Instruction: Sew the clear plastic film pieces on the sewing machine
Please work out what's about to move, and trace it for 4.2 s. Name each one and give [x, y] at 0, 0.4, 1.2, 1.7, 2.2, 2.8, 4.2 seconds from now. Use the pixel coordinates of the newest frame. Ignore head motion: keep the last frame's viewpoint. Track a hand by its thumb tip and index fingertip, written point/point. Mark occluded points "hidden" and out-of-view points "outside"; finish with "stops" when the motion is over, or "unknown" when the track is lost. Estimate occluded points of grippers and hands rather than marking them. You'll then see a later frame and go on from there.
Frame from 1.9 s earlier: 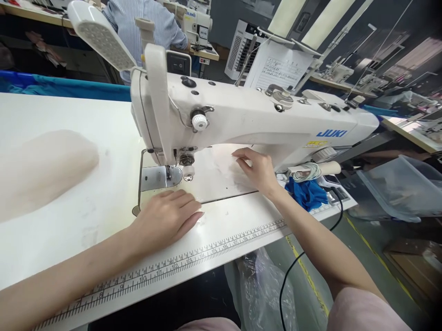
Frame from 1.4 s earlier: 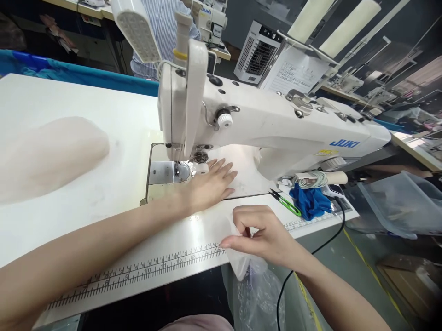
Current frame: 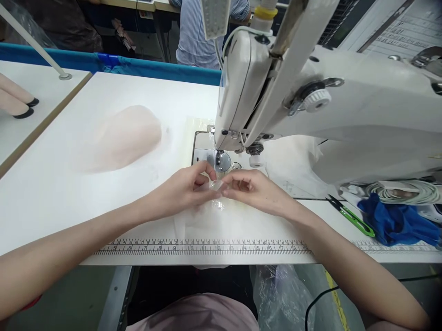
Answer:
sheer translucent film piece: [214, 211] [217, 205] [219, 202] [220, 201] [219, 200] [219, 204] [224, 193]
left hand: [222, 191]/[213, 182] [215, 182]/[208, 181] [211, 185]/[215, 186] [212, 185]/[214, 186] [214, 185]/[211, 187] [215, 188]/[222, 181] [215, 186]/[223, 177]
right hand: [220, 190]/[222, 195] [223, 185]/[223, 186] [226, 187]/[222, 183] [225, 188]/[222, 182] [224, 189]/[221, 186] [228, 196]/[222, 196] [243, 167]/[233, 158]

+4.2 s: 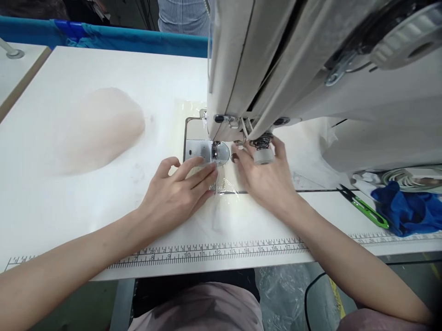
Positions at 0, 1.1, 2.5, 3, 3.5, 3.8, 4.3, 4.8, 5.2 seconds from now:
sheer translucent film piece: [222, 191] [220, 181] [221, 174] [219, 179] [218, 175] [217, 171] [218, 166] [217, 174] [216, 173]
left hand: [211, 184]/[220, 172] [213, 182]/[219, 165] [205, 172]/[215, 170] [209, 186]/[217, 183] [204, 187]/[220, 180] [205, 175]/[220, 167] [206, 166]/[208, 168] [212, 176]/[211, 178] [203, 184]/[219, 177]
right hand: [244, 159]/[231, 149] [237, 169]/[225, 157] [233, 176]/[226, 170] [232, 183]/[226, 186] [231, 180]/[225, 183] [230, 169]/[222, 170] [225, 165]/[220, 165] [224, 174]/[219, 174] [227, 178]/[220, 181]

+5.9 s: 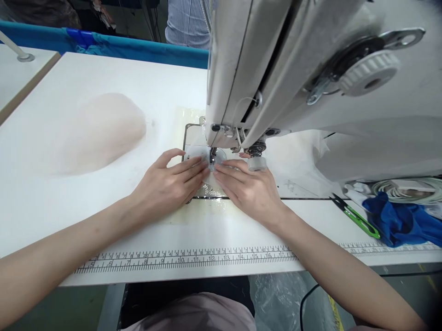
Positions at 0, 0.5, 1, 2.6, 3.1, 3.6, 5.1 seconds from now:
sheer translucent film piece: [211, 171] [211, 164] [209, 160] hidden hidden [199, 154] [213, 169]

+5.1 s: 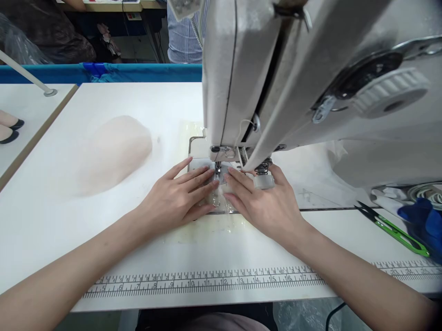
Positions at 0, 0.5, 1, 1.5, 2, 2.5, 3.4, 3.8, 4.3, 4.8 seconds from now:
sheer translucent film piece: [220, 184] [220, 185] [220, 194] [218, 197] [221, 177] [217, 178] [220, 198] [219, 193] stops
left hand: [216, 205]/[220, 182] [216, 204]/[221, 182] [213, 229]/[219, 207] [221, 218]/[222, 188] [229, 181]/[217, 175] [218, 178]/[215, 180] [206, 192]/[219, 189] [206, 205]/[219, 193] stops
right hand: [228, 191]/[232, 189] [228, 192]/[232, 189] [236, 200]/[225, 200] [230, 199]/[223, 199] [234, 173]/[231, 176] [228, 175]/[228, 174] [229, 203]/[225, 203] [228, 208]/[223, 207] [229, 205]/[223, 206] [231, 198]/[223, 199]

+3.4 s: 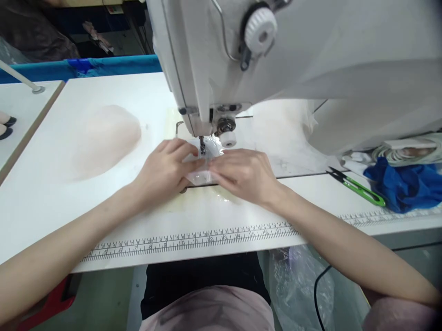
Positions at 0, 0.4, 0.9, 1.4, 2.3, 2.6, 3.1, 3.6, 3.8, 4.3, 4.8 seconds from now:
sheer translucent film piece: [203, 169] [202, 166] [202, 164] [202, 164] [202, 162] [201, 162] [198, 157] [198, 152] [197, 149] [189, 151] [194, 169]
left hand: [190, 166]/[203, 163] [191, 177]/[203, 167] [192, 175]/[206, 166] [192, 176]/[205, 166] [194, 171]/[205, 160] [194, 177]/[203, 167] [197, 175]/[199, 160] [196, 168]/[197, 151] [196, 167]/[199, 150] [194, 171]/[192, 157] [188, 174]/[178, 169]
right hand: [209, 170]/[208, 174] [210, 177]/[207, 177] [211, 174]/[207, 177] [213, 169]/[207, 171] [215, 163]/[205, 164] [223, 162]/[205, 162] [222, 160]/[205, 160] [220, 159]/[205, 157] [220, 158]/[207, 155] [228, 158]/[207, 155] [228, 168]/[221, 186]

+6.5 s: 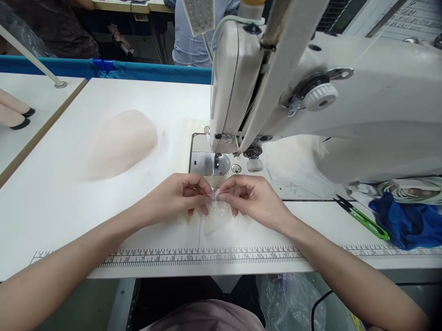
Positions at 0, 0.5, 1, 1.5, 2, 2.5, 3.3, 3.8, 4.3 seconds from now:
sheer translucent film piece: [215, 211] [215, 206] [217, 205] [215, 206] [217, 207] [217, 206] [220, 243] [216, 194] [221, 190]
left hand: [214, 199]/[213, 200] [211, 192]/[218, 194] [208, 190]/[210, 193] [207, 190]/[213, 189] [209, 192]/[214, 191] [209, 192]/[217, 189] [220, 217]/[217, 221] [212, 191]/[215, 184] [214, 192]/[221, 182]
right hand: [218, 196]/[220, 197] [221, 193]/[218, 196] [222, 192]/[218, 188] [227, 192]/[220, 197] [225, 195]/[223, 198] [227, 194]/[221, 192] [227, 215]/[225, 219] [221, 182]/[218, 186] [228, 179]/[221, 176]

